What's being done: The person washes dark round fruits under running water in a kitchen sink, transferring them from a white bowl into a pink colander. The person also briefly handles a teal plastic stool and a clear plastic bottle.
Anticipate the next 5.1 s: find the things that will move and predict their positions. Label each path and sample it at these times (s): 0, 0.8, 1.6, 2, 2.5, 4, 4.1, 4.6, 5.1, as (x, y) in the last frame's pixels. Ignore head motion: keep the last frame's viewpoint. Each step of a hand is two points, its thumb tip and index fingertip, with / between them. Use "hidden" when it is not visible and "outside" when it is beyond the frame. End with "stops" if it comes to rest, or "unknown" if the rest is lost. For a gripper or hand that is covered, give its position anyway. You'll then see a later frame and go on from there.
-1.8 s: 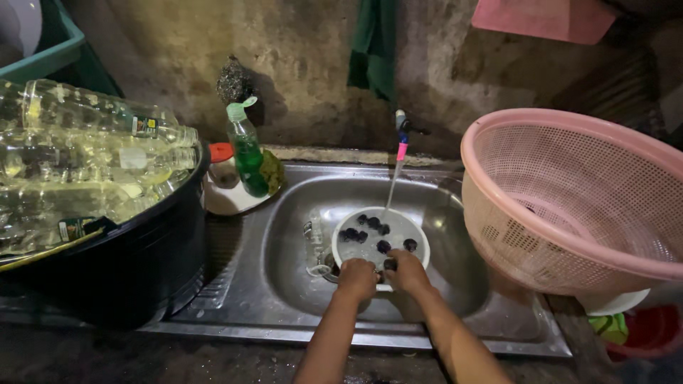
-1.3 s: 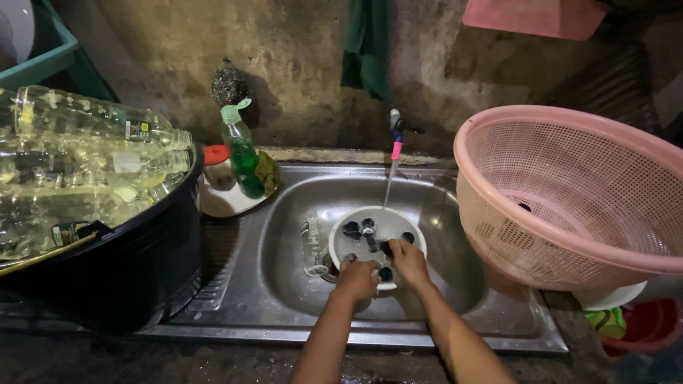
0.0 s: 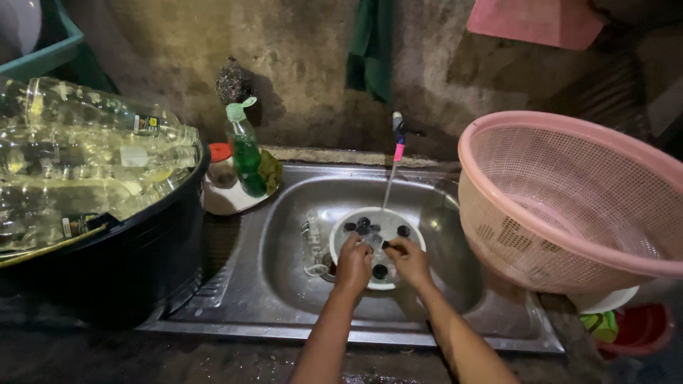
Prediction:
dark round fruit: (387, 246) (519, 170) hidden hidden hidden hidden hidden hidden hidden
dark round fruit: hidden hidden hidden (392, 254) (387, 255) (386, 250) (390, 239) (527, 177) hidden
left hand: (368, 255)/(369, 252) (373, 252)/(372, 248) (363, 275)/(366, 274) (363, 274)/(369, 270) (369, 269)/(371, 266) (372, 262)/(371, 260) (372, 262)/(372, 260) (373, 261)/(373, 259) (370, 264)/(369, 263)
right hand: (389, 250)/(391, 243) (512, 178)/(521, 163) (386, 275)/(382, 265) (389, 260)/(390, 245) (383, 265)/(386, 247) (387, 257)/(385, 238) (389, 250)/(390, 231) (516, 189)/(530, 170) (405, 242)/(404, 228)

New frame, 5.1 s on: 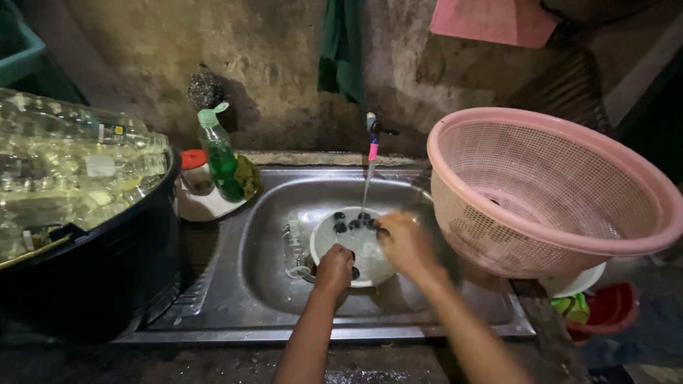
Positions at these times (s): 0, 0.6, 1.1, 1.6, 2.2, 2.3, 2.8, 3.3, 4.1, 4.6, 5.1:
dark round fruit: hidden (374, 251) (368, 248) (366, 242) (368, 241) (366, 246) (401, 209) hidden hidden hidden hidden
left hand: (351, 262)/(351, 261) (346, 271)/(348, 267) (346, 264)/(349, 261) (348, 260)/(351, 257) (351, 257)/(352, 252) (350, 256)/(352, 252) (349, 248)/(349, 242) (351, 251)/(352, 246) (356, 273)/(356, 266) (345, 271)/(351, 261) (348, 261)/(348, 243)
right hand: (383, 237)/(382, 224) (370, 257)/(370, 244) (365, 256)/(367, 241) (370, 241)/(367, 241) (368, 241)/(372, 237) (361, 250)/(371, 237) (398, 219)/(407, 197) (452, 186)/(454, 173) (378, 263)/(374, 259) (371, 269)/(368, 261) (365, 253)/(359, 240)

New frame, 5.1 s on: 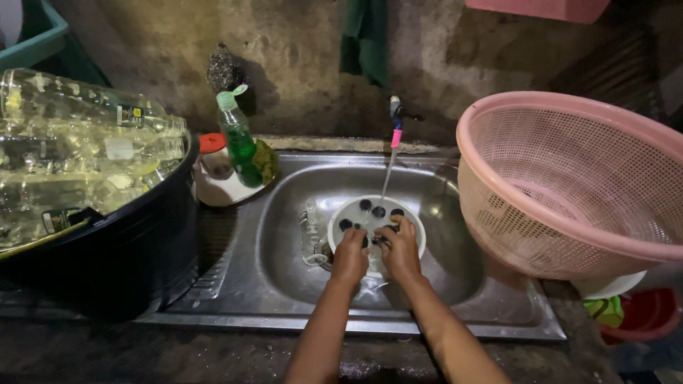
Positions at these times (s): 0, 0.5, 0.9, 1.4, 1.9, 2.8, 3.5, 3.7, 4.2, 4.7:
dark round fruit: (391, 228) (389, 217) (498, 156) hidden hidden hidden hidden hidden hidden hidden
dark round fruit: hidden hidden hidden hidden (394, 245) (390, 256) (390, 233) (402, 218) hidden hidden
left hand: (366, 251)/(366, 232) (372, 245)/(365, 227) (374, 240)/(365, 226) (373, 256)/(363, 243) (370, 263)/(366, 255) (371, 266)/(368, 254) (374, 247)/(367, 228) (374, 247)/(366, 231) (374, 248)/(367, 232) (363, 259)/(366, 250)
right hand: (383, 244)/(378, 230) (389, 225)/(391, 211) (487, 166)/(495, 152) (407, 231)/(406, 215) (388, 252)/(392, 243) (392, 261)/(390, 245) (388, 242)/(389, 221) (402, 227)/(406, 207) (491, 176)/(509, 150) (371, 262)/(369, 247)

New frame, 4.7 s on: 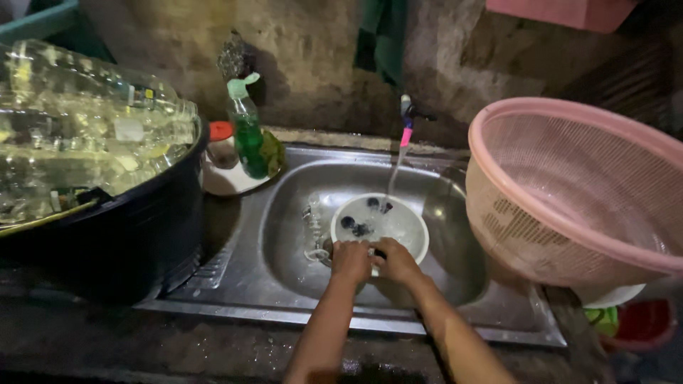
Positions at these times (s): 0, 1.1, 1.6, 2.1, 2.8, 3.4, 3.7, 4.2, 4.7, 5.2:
dark round fruit: (379, 253) (388, 251) (391, 233) (476, 177) hidden hidden hidden hidden hidden hidden
dark round fruit: hidden hidden hidden hidden hidden (391, 251) (386, 230) (401, 219) (554, 168) hidden
left hand: (366, 257)/(368, 249) (373, 262)/(370, 253) (375, 244)/(371, 231) (376, 243)/(371, 230) (381, 245)/(367, 233) (373, 264)/(368, 253) (372, 247)/(371, 230) (369, 242)/(367, 222) (370, 242)/(368, 223) (368, 249)/(367, 236)
right hand: (373, 261)/(372, 246) (383, 257)/(388, 239) (383, 241)/(384, 224) (467, 194)/(477, 176) (386, 262)/(381, 227) (392, 253)/(388, 247) (384, 238)/(381, 224) (397, 238)/(392, 221) (538, 175)/(551, 150) (402, 231)/(400, 217)

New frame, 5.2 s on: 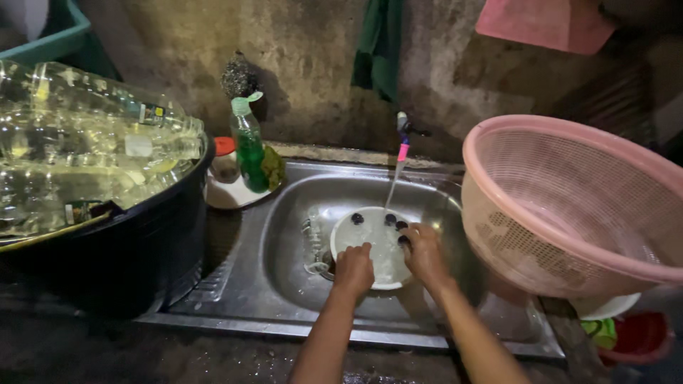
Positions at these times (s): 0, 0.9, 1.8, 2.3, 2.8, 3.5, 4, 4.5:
dark round fruit: (403, 241) (381, 245) (443, 205) hidden hidden hidden hidden hidden
dark round fruit: hidden hidden hidden hidden (388, 265) (392, 243) (394, 242) (543, 177)
left hand: (370, 262)/(369, 249) (374, 263)/(373, 242) (368, 256)/(373, 237) (368, 262)/(374, 247) (366, 277)/(368, 268) (369, 258)/(373, 236) (368, 257)/(371, 235) (366, 252)/(368, 227)
right hand: (405, 244)/(403, 229) (385, 254)/(381, 238) (449, 235)/(432, 212) (476, 215)/(466, 205) (389, 260)/(390, 262) (386, 250)/(395, 228) (399, 238)/(397, 228) (552, 178)/(553, 164)

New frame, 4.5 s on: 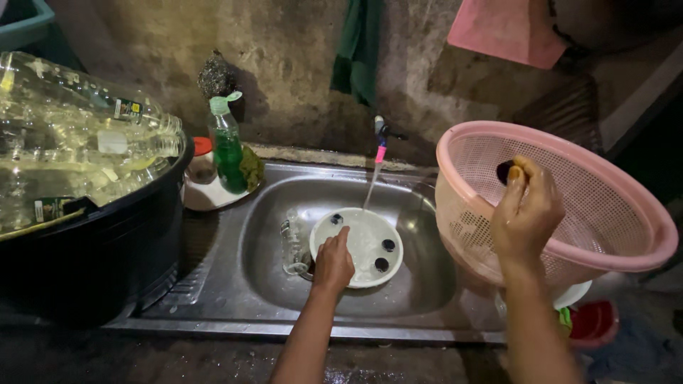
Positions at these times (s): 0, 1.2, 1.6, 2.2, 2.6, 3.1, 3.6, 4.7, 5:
dark round fruit: hidden hidden (366, 233) (472, 172) hidden hidden hidden hidden hidden
dark round fruit: hidden hidden hidden (377, 231) (377, 231) (377, 231) hidden hidden (385, 206)
dark round fruit: hidden hidden hidden (374, 259) (374, 259) (359, 254) (351, 262) stops
left hand: (345, 251)/(346, 226) (345, 272)/(348, 262) (344, 252)/(345, 227) (342, 251)/(342, 226) (343, 258)/(346, 238) (351, 269)/(354, 250) (347, 271)/(352, 257) (347, 268)/(343, 268) (345, 269)/(345, 269)
right hand: (514, 172)/(514, 160) (360, 266)/(356, 260) (367, 245)/(363, 228) (462, 191)/(453, 171) (400, 237)/(391, 228) (360, 248)/(360, 254) (380, 254)/(376, 242) (356, 260)/(356, 252) (382, 214)/(387, 201)

